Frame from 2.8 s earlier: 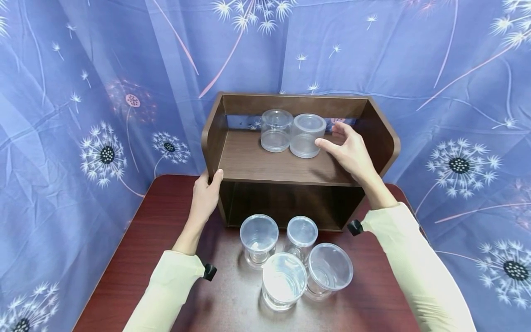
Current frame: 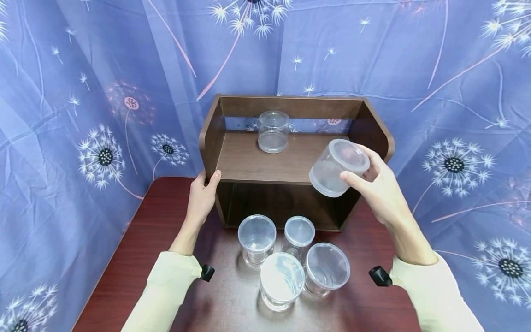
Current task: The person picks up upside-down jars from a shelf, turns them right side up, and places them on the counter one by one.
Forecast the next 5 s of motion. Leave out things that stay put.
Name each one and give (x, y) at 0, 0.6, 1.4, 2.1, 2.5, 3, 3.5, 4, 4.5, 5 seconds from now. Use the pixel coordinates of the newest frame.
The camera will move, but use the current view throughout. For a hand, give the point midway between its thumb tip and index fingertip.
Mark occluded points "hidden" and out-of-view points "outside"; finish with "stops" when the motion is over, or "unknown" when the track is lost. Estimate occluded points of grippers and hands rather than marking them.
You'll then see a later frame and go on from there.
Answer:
frosted clear plastic jar with lid: (339, 168) (339, 188) (316, 210) (307, 213) (303, 216) (296, 219) (289, 222) (286, 223) (274, 221) (255, 219)
left hand: (220, 166) (220, 169) (220, 169) (220, 195) (250, 207) (272, 223) (279, 229) (279, 229) (266, 226) (246, 223)
right hand: (350, 159) (351, 180) (327, 202) (317, 207) (313, 209) (307, 213) (299, 217) (296, 219) (309, 211) (358, 191)

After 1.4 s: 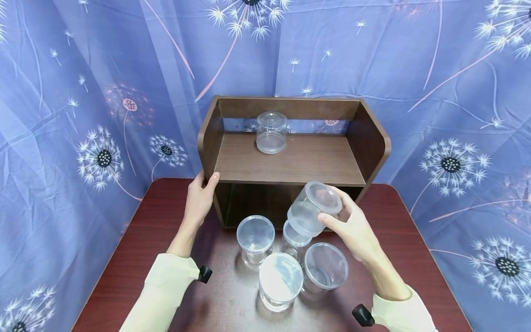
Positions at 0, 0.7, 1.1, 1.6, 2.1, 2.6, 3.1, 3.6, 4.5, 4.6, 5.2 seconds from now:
frosted clear plastic jar with lid: (314, 209) (304, 213) (300, 216) (294, 219) (287, 222) (284, 223) (272, 221) (253, 219) (217, 228) (214, 231) (213, 241)
left hand: (218, 170) (218, 195) (248, 208) (270, 223) (277, 229) (277, 229) (264, 226) (244, 223) (207, 229) (205, 230) (204, 238)
right hand: (324, 202) (315, 207) (311, 209) (305, 213) (297, 217) (294, 219) (307, 211) (355, 191) (373, 172) (368, 171) (365, 175)

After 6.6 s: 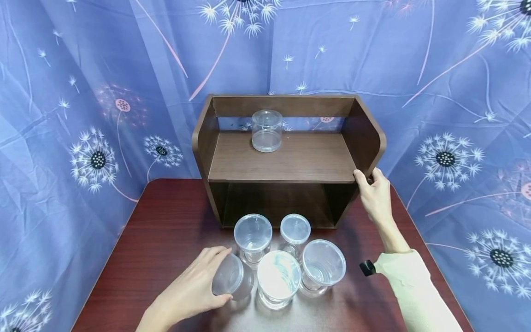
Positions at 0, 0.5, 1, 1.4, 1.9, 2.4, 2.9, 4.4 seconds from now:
left hand: (232, 274) (240, 279) (244, 280) (246, 281) (246, 283) (244, 274) (229, 242) (250, 130)

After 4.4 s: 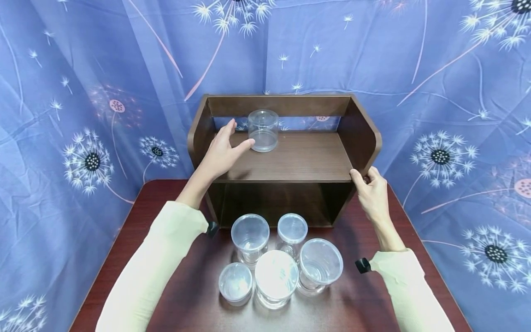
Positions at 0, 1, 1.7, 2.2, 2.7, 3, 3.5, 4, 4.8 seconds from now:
clear plastic jar with lid: (263, 131) (263, 131) (264, 131) (261, 133) (255, 142) (252, 152) (250, 170) (258, 185) (267, 199)
left hand: (246, 130) (262, 120) (264, 120) (260, 121) (252, 131) (248, 141) (245, 161) (252, 176) (254, 189)
right hand: (356, 172) (356, 171) (356, 172) (356, 172) (356, 172) (356, 171) (355, 170) (356, 169) (375, 183)

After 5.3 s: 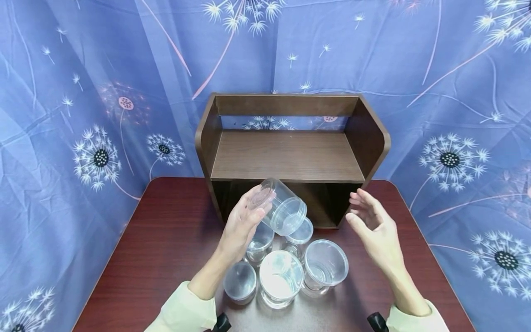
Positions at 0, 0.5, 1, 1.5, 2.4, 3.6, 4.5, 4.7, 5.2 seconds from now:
clear plastic jar with lid: (280, 207) (284, 214) (289, 219) (296, 223) (304, 228) (340, 222) (361, 229) (364, 233) (377, 244)
left hand: (266, 198) (269, 207) (274, 212) (281, 217) (286, 220) (203, 185) (218, 167) (218, 171) (217, 173)
right hand: (356, 203) (336, 219) (318, 229) (310, 236) (316, 235) (355, 228) (384, 230) (384, 234) (392, 245)

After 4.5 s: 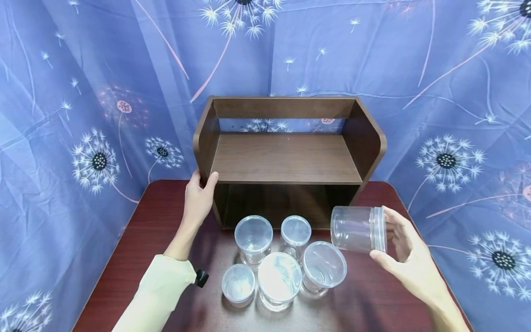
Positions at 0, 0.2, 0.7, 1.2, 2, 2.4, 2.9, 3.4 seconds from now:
clear plastic jar with lid: (358, 230) (361, 234) (374, 244) (379, 253) (361, 270) (357, 274) (352, 275) hidden
right hand: (381, 231) (381, 235) (389, 245) (386, 254) (364, 268) (359, 272) (355, 274) unknown

